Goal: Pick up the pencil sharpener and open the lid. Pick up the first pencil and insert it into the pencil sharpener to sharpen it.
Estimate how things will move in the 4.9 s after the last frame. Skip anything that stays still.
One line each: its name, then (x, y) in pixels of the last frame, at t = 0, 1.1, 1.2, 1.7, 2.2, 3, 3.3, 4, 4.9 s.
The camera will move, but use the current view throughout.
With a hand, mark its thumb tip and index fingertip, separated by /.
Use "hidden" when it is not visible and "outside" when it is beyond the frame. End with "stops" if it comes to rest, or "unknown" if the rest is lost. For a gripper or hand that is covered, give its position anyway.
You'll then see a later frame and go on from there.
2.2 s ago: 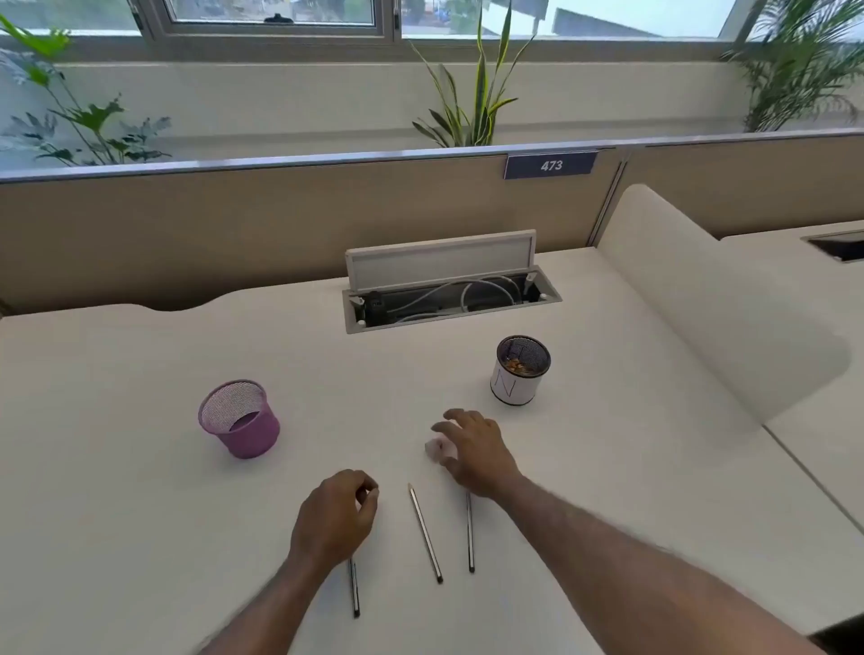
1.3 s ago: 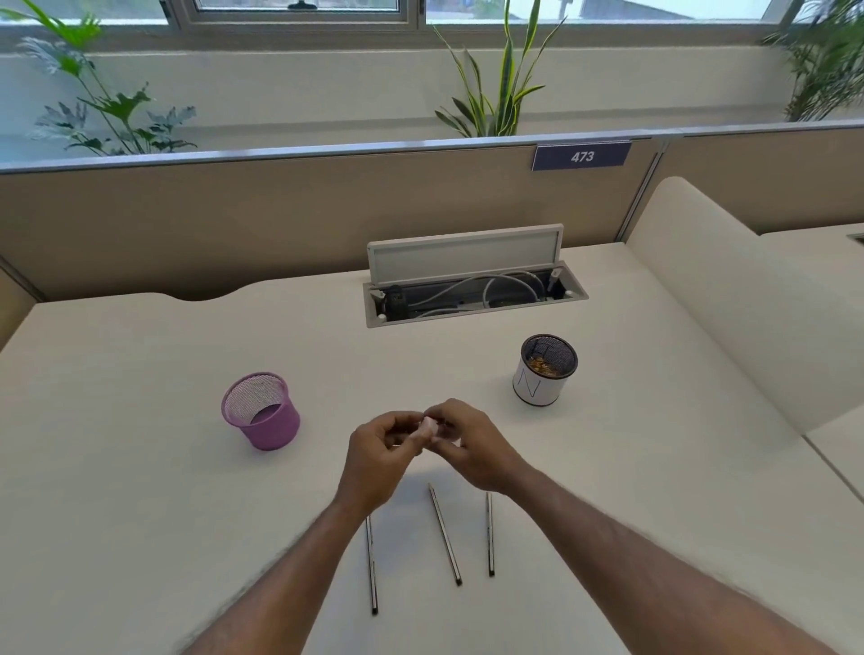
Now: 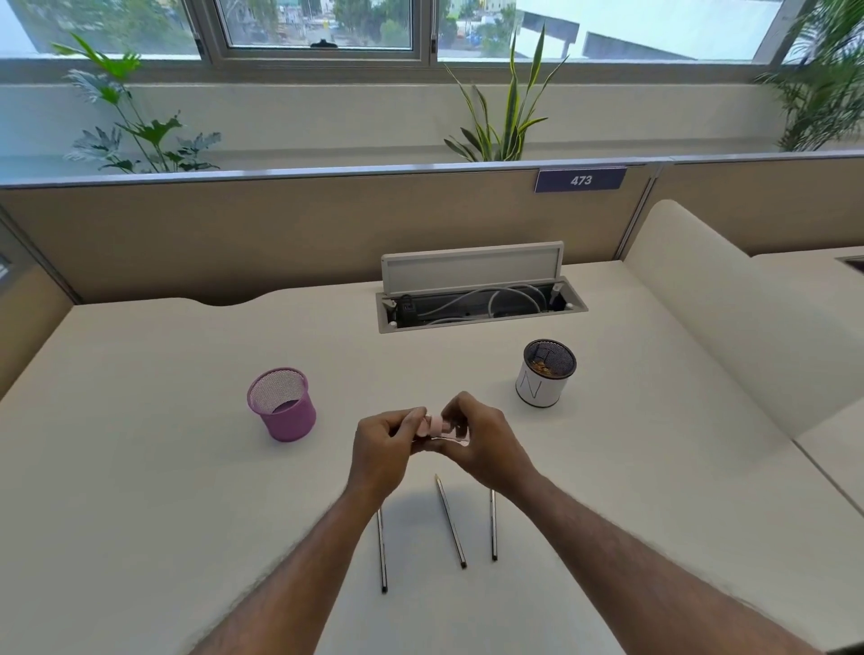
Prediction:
pink and clear pencil sharpener: (437, 428) (420, 442) (419, 443) (388, 454) (380, 445) (383, 434) (384, 433) (387, 430) (391, 442)
dark striped pencil: (451, 521) (451, 521) (451, 521) (451, 522) (438, 459) stops
left hand: (418, 413)/(431, 414) (415, 426)/(433, 435) (411, 429)/(425, 436) (380, 445)/(386, 445) (375, 444)/(373, 430) (376, 433)/(363, 415) (365, 427)/(364, 415) (367, 419)/(363, 411) (370, 424)/(365, 431)
right hand: (424, 441)/(448, 422) (428, 450)/(421, 426) (424, 453)/(421, 418) (438, 505)/(452, 498) (442, 469)/(439, 463) (435, 458)/(430, 451) (439, 451)/(438, 446) (431, 447)/(431, 457) (433, 449)/(433, 460)

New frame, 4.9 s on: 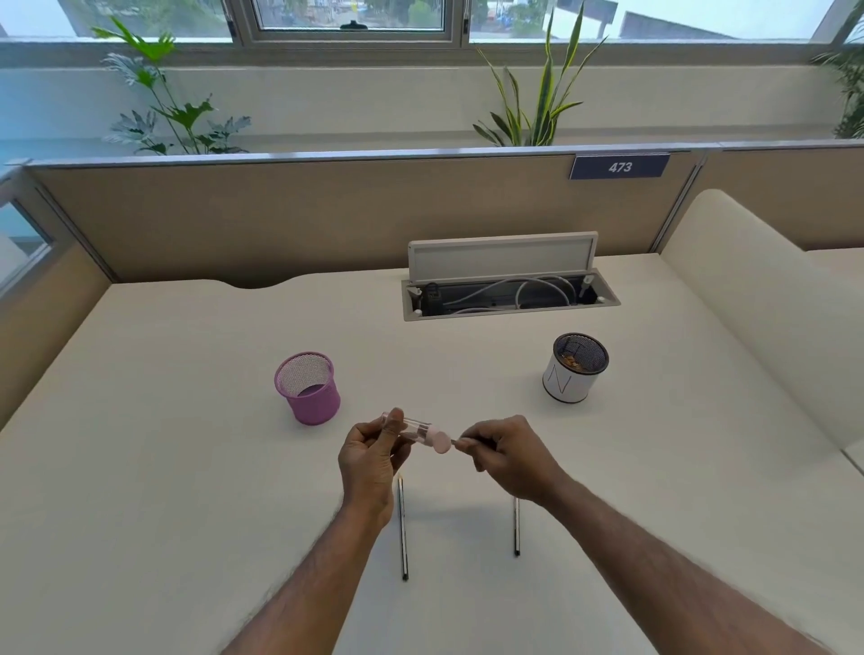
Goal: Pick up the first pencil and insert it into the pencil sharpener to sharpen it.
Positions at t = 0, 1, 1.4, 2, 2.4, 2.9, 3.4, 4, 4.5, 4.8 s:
dark striped pencil: (464, 444) (464, 456) (469, 450) (469, 460) (472, 443) (476, 450) stops
left hand: (397, 411)/(391, 419) (402, 418)/(403, 433) (405, 417)/(405, 434) (410, 415)/(413, 432) (411, 406)/(408, 427) (413, 414)/(413, 432) (412, 417)/(413, 437) (417, 420)/(419, 433) (411, 413)/(411, 435) (412, 417)/(412, 437)
right hand: (460, 440)/(459, 452) (453, 453)/(461, 464) (459, 454)/(476, 455) (460, 455)/(462, 471) (458, 449)/(472, 447) (464, 449)/(472, 455) (458, 452)/(472, 444) (463, 446)/(475, 457) (460, 446)/(470, 442) (462, 446)/(473, 452)

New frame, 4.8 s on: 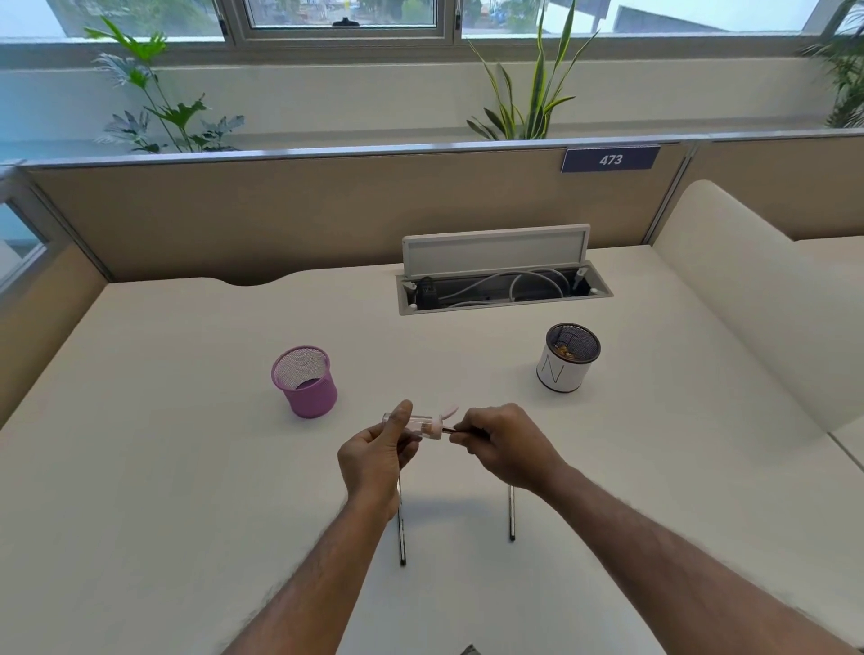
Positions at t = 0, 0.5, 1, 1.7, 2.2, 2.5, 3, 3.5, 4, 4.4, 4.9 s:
dark striped pencil: (471, 434) (471, 437) (471, 435) (473, 434) (473, 443) (472, 442) (473, 442) (519, 455) (515, 448) (480, 447) (477, 441)
left hand: (407, 406)/(407, 426) (408, 402)/(408, 420) (408, 406)/(411, 423) (410, 408)/(409, 427) (416, 405)/(419, 422) (412, 405)/(414, 419) (413, 407)/(416, 422) (389, 402)/(393, 416) (394, 406)/(398, 422) (403, 409)/(405, 427) (414, 413)/(416, 428)
right hand: (456, 433)/(467, 439) (455, 452)/(467, 437) (457, 437)/(465, 444) (455, 439)/(473, 439) (463, 436)/(474, 457) (453, 456)/(461, 441) (459, 434)/(467, 453) (491, 435)/(492, 447) (489, 437)/(490, 441) (467, 442)/(457, 445) (464, 446)/(463, 440)

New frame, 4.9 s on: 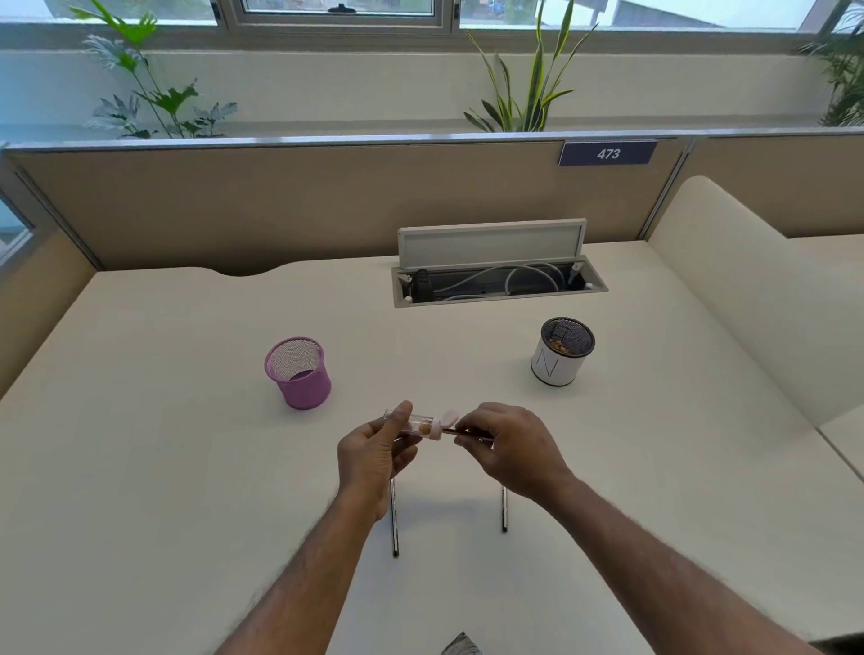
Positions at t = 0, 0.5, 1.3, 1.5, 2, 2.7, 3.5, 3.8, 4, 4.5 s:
pink and clear pencil sharpener: (420, 425) (423, 424) (420, 422) (420, 425) (421, 427) (425, 430) (427, 434) (417, 429) (393, 420) (397, 425)
dark striped pencil: (471, 434) (471, 431) (470, 435) (470, 436) (469, 441) (472, 450) (476, 453) (483, 455) (514, 456) (514, 454)
left hand: (409, 405)/(411, 420) (413, 408)/(413, 419) (411, 403)/(411, 415) (412, 405)/(411, 420) (411, 409)/(413, 423) (418, 411)/(418, 417) (418, 414)/(419, 427) (406, 410)/(412, 422) (377, 407)/(382, 420) (380, 413)/(385, 425)
right hand: (458, 438)/(458, 432) (458, 433)/(459, 430) (455, 442)/(464, 435) (456, 439)/(465, 438) (459, 442)/(466, 448) (460, 447)/(464, 459) (461, 445)/(471, 465) (466, 443)/(471, 464) (490, 433)/(484, 447) (490, 441)/(491, 440)

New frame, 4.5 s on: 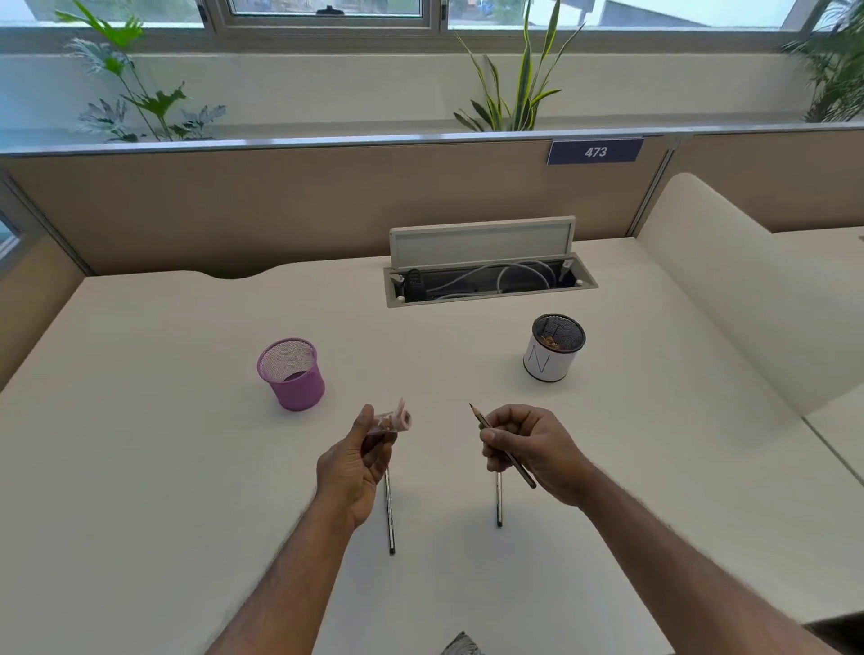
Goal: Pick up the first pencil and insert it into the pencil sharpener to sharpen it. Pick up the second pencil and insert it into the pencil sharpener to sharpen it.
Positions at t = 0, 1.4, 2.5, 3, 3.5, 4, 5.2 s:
pink and clear pencil sharpener: (390, 423) (380, 447) (384, 447) (404, 443) (406, 450) (408, 443) (413, 438)
dark striped pencil: (505, 447) (461, 493) (466, 500) stops
dark striped pencil: (498, 489) hidden (512, 467) (468, 450) (463, 453) stops
left hand: (374, 411)/(378, 423) (364, 434)/(369, 450) (367, 436)/(373, 448) (387, 429)/(394, 445) (390, 431)/(395, 447) (395, 423)/(400, 434) (399, 424)/(409, 430)
right hand: (482, 436)/(483, 435) (450, 472)/(455, 481) (511, 462)/(512, 469) (459, 453)/(452, 449) (450, 454)/(445, 449) (452, 445)/(457, 463) (450, 443)/(456, 456)

